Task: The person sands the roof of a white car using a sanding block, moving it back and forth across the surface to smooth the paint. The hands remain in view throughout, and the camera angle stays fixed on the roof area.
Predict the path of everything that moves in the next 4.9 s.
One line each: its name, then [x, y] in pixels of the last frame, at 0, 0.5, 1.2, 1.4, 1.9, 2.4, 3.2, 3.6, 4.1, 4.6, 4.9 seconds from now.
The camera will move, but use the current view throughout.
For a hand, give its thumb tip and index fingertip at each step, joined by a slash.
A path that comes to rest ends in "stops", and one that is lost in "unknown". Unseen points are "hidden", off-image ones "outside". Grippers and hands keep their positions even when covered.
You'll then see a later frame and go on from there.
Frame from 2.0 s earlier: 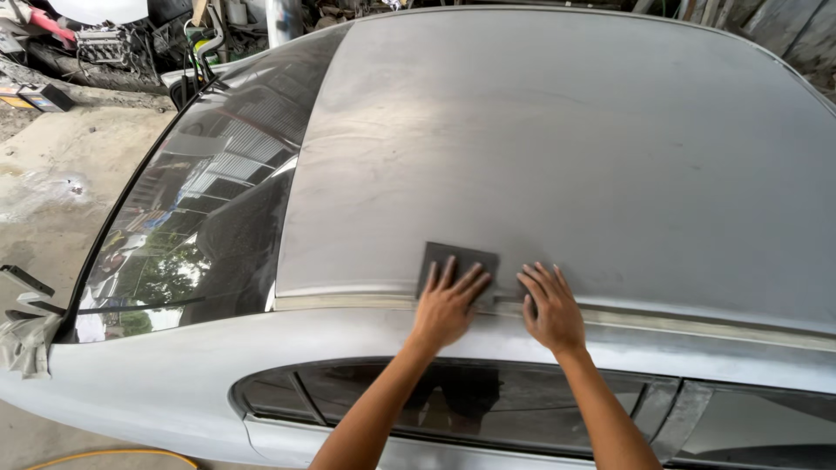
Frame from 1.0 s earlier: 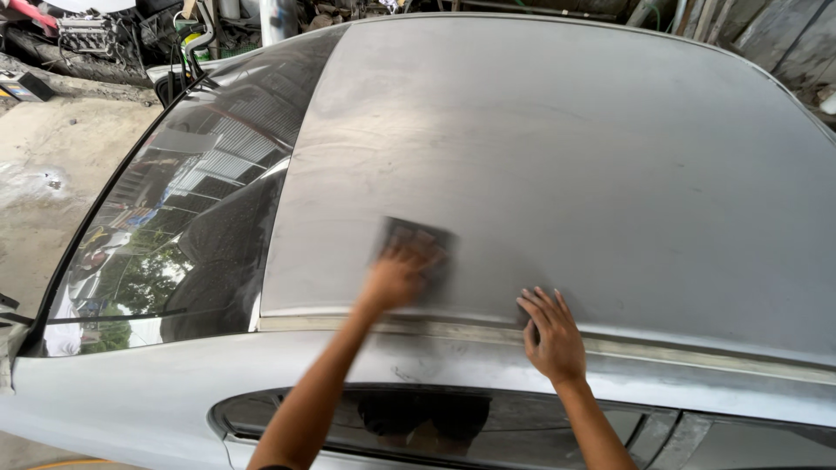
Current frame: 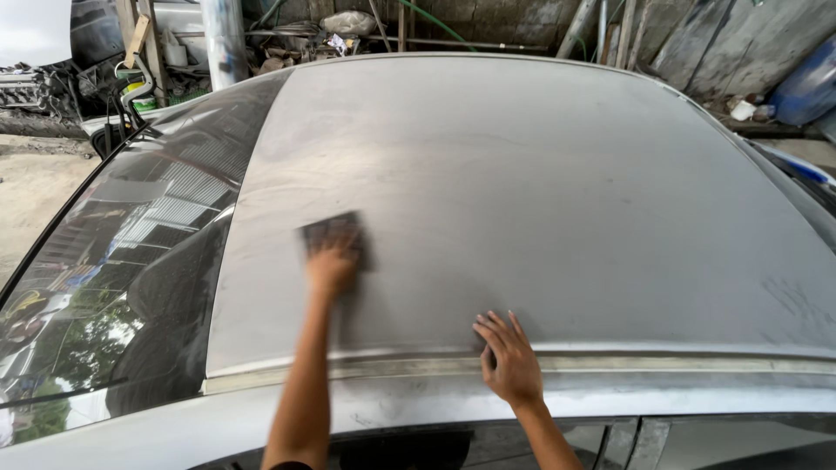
dark gray square sanding pad: [334, 244] [295, 224] [424, 227] [420, 235] [414, 302] [341, 333] [510, 271] [502, 270] [504, 271] [508, 271] [518, 267]
left hand: [357, 254]/[358, 227] [320, 222]/[322, 222] [439, 246]/[442, 225] [430, 250]/[438, 226] [430, 326]/[441, 290] [331, 347]/[336, 338] [398, 291]/[402, 264] [392, 284]/[401, 267] [383, 267]/[377, 266] [367, 309]/[402, 271] [155, 344]/[108, 350]
right hand: [489, 346]/[477, 325] [511, 333]/[499, 312] [514, 335]/[502, 311] [519, 339]/[504, 315] [516, 338]/[513, 307] [513, 325]/[511, 297] [519, 296]/[499, 268] [507, 296]/[492, 261] [507, 299]/[494, 264] [513, 295]/[497, 261] [522, 297]/[507, 260]

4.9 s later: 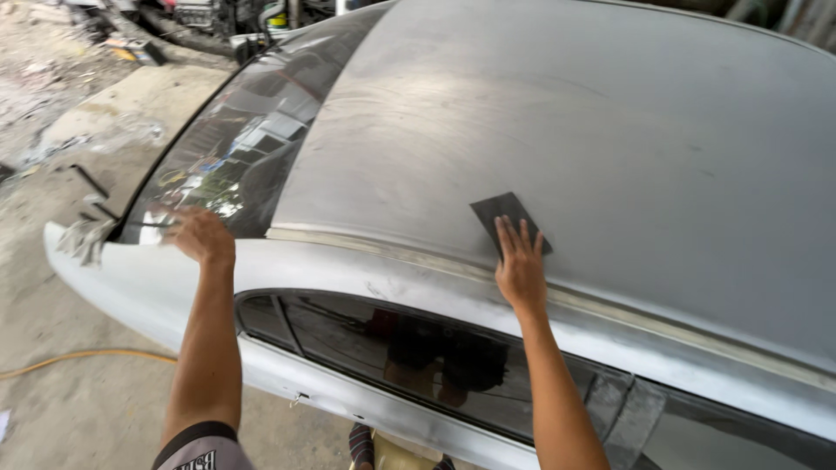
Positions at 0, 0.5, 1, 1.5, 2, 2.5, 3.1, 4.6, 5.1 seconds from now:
dark gray square sanding pad: [511, 228] [503, 219] [578, 212] [626, 216] [616, 225] [615, 221] [481, 209] [469, 232] [457, 234]
left hand: [217, 216]/[187, 210] [401, 242]/[401, 215] [409, 226]/[412, 207] [410, 230]/[412, 205] [406, 230]/[408, 208] stops
right hand: [509, 257]/[501, 218] [489, 239]/[496, 204] [538, 220]/[548, 196] [576, 208]/[597, 193] [585, 215]/[613, 202] [578, 221]/[598, 204] [467, 231]/[470, 206] [454, 258]/[462, 232] [446, 256]/[452, 230]

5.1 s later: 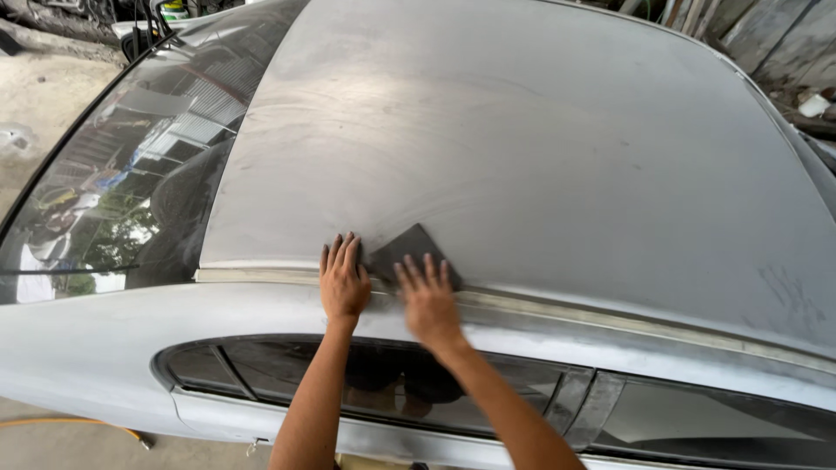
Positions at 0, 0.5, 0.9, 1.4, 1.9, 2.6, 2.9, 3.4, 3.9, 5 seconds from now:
dark gray square sanding pad: [414, 264] [436, 253] [439, 221] [451, 199] [438, 179] [467, 195] [394, 231] [404, 250] [411, 254] [452, 225]
left hand: [355, 263]/[357, 238] [356, 262]/[356, 235] [355, 262]/[355, 235] [355, 264]/[356, 236] [356, 269]/[357, 241] [348, 270]/[344, 236] [349, 267]/[340, 230] [408, 274]/[415, 223] [422, 272]/[420, 247] [382, 257]/[386, 223]
right hand: [405, 288]/[408, 260] [426, 275]/[426, 252] [430, 245]/[434, 220] [434, 218]/[441, 194] [424, 195]/[429, 174] [456, 217]/[457, 196] [388, 248]/[382, 221] [413, 274]/[401, 267] [438, 274]/[439, 265] [450, 248]/[441, 226]

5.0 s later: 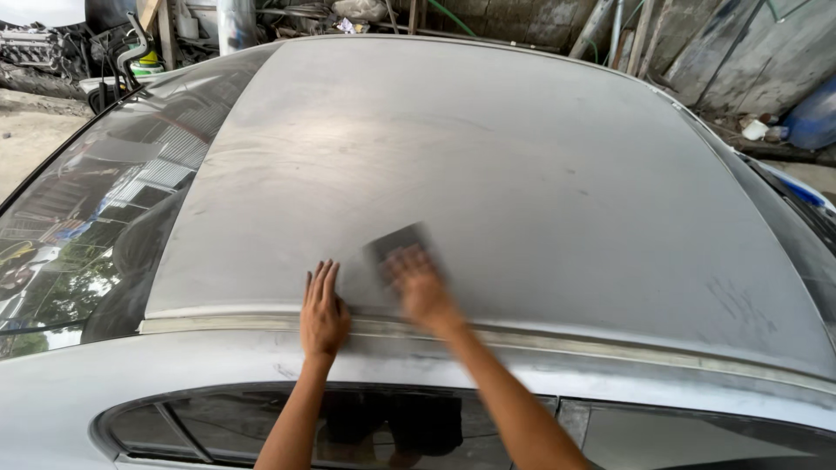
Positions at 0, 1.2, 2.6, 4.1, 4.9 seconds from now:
dark gray square sanding pad: [406, 261] [406, 239] [410, 196] [439, 285] [529, 286]
right hand: [404, 284]/[395, 263] [415, 260]/[403, 242] [391, 213]/[394, 195] [430, 309]/[431, 279] [492, 284]/[513, 268]

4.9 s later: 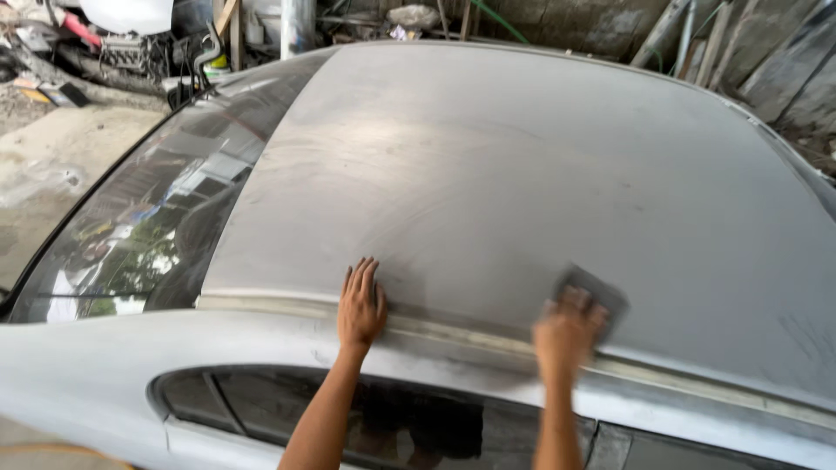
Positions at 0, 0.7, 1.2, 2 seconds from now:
dark gray square sanding pad: [584, 305] [418, 292] [439, 329] [413, 303]
left hand: [377, 285]/[375, 262] [369, 297]/[384, 259] [438, 350]/[464, 318] [422, 333]/[441, 298]
right hand: [542, 299]/[566, 284] [395, 319]/[395, 291] [527, 317]/[526, 291] [548, 325]/[553, 304]

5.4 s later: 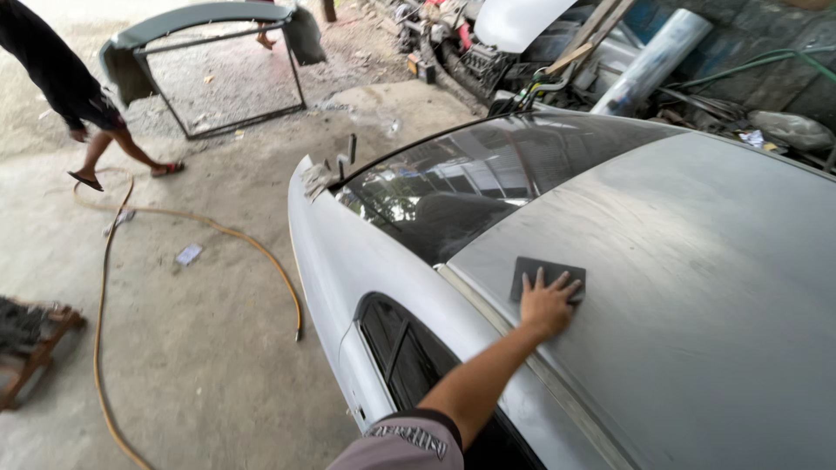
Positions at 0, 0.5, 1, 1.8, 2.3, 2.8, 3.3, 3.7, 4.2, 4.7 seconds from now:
dark gray square sanding pad: [549, 283] [550, 272] [583, 307] [615, 344] [641, 390] [645, 425] [592, 375] [518, 308] [546, 327] [520, 289]
left hand: [591, 314]/[598, 286] [595, 303]/[601, 284] [603, 343]/[618, 324] [623, 388]/[651, 363] [639, 416]/[670, 393] [625, 439]/[662, 423] [596, 392]/[617, 360] [535, 335]/[540, 293] [560, 360]/[568, 327] [554, 307]/[549, 284]

